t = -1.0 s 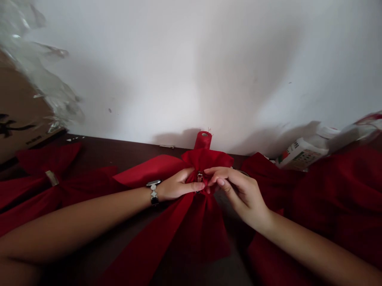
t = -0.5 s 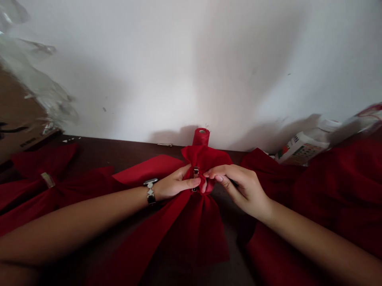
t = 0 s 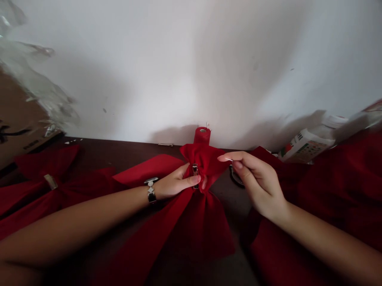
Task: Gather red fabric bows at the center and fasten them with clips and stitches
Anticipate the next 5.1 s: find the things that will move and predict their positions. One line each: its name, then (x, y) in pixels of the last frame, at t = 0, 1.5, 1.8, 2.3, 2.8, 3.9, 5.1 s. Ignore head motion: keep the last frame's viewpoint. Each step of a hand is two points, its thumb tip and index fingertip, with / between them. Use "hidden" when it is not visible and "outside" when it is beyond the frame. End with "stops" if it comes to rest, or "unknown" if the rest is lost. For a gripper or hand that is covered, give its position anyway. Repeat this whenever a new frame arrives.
sewing needle with red thread: (229, 160) (210, 184) (210, 184) (211, 185) (210, 185) (211, 182) (212, 187)
left hand: (205, 177)/(203, 185) (206, 180)/(206, 173) (202, 179)/(205, 172) (204, 179)/(207, 171) (208, 182)/(207, 182) (209, 179)/(204, 176) (210, 191)/(208, 190)
right hand: (234, 162)/(220, 160) (213, 189)/(215, 194) (212, 185)/(215, 193) (212, 185)/(215, 192) (207, 191)/(212, 188) (214, 192)/(225, 206) (217, 194)/(234, 208)

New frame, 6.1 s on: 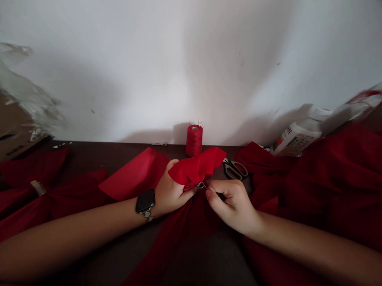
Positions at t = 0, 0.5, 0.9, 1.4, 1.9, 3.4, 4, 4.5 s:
sewing needle with red thread: (204, 185) (202, 187) (202, 180) (201, 178) (201, 180) stops
left hand: (197, 182)/(200, 176) (197, 183)/(200, 177) (195, 183)/(199, 180) (197, 176)/(198, 171) (195, 179)/(197, 169) (197, 179)/(200, 168) (197, 180)/(200, 165) (199, 183)/(198, 162)
right hand: (209, 192)/(223, 205) (201, 189)/(203, 207) (202, 181)/(200, 198) (200, 182)/(198, 194) (200, 184)/(197, 194) (201, 180)/(200, 194) (207, 188)/(202, 196) (206, 187)/(203, 197)

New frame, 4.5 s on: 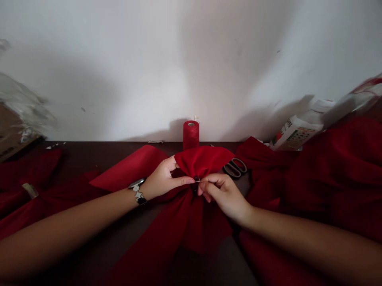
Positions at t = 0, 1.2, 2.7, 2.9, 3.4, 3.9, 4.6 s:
red fabric bow with metal clip: (196, 178) (196, 177) (191, 178) (193, 183) (194, 190) stops
left hand: (195, 182)/(194, 160) (195, 184)/(195, 162) (192, 181)/(196, 174) (194, 189)/(201, 173) (194, 200)/(206, 182) (194, 194)/(200, 189) (194, 200)/(203, 186)
right hand: (203, 186)/(200, 196) (200, 182)/(199, 193) (211, 161)/(208, 169) (207, 166)/(204, 174) (200, 182)/(207, 183) (201, 174)/(203, 174) (203, 178)/(204, 176)

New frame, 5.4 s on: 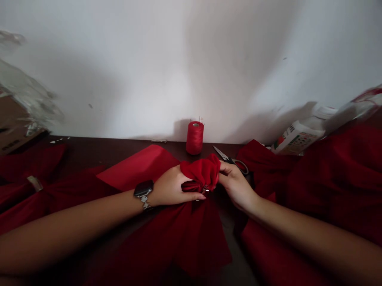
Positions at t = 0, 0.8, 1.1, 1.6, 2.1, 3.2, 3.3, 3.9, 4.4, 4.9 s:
red fabric bow with metal clip: (202, 186) (201, 194) (195, 185) (194, 176) (192, 180) (192, 182) (193, 181) (199, 186) (196, 185) (194, 176)
left hand: (206, 199)/(205, 186) (203, 207)/(209, 192) (197, 192)/(203, 180) (196, 179)/(197, 173) (195, 183)/(194, 176) (196, 183)/(191, 187) (196, 180)/(193, 185) (199, 186)/(197, 184) (200, 186)/(192, 187) (197, 176)/(198, 174)
right hand: (207, 174)/(209, 180) (206, 171)/(204, 172) (205, 167)/(209, 175) (263, 120)/(258, 133) outside/(356, 88) (351, 81)/(327, 86) (342, 86)/(319, 92) (207, 183)/(198, 180) (207, 183)/(198, 182) (217, 154)/(225, 158)

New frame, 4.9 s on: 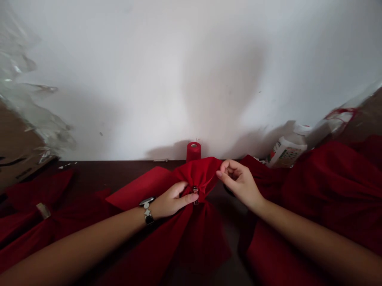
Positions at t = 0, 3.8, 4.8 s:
red fabric bow with metal clip: (196, 193) (213, 209) (213, 209)

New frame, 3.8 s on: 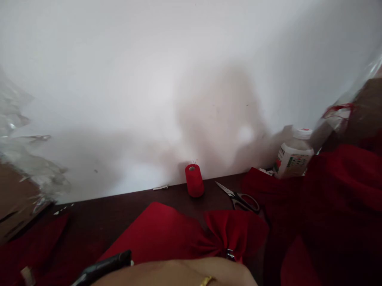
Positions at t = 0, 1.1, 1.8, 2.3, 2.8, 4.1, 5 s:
red fabric bow with metal clip: (226, 251) (226, 251) (226, 251) (226, 251) (235, 256) (206, 236) (204, 224)

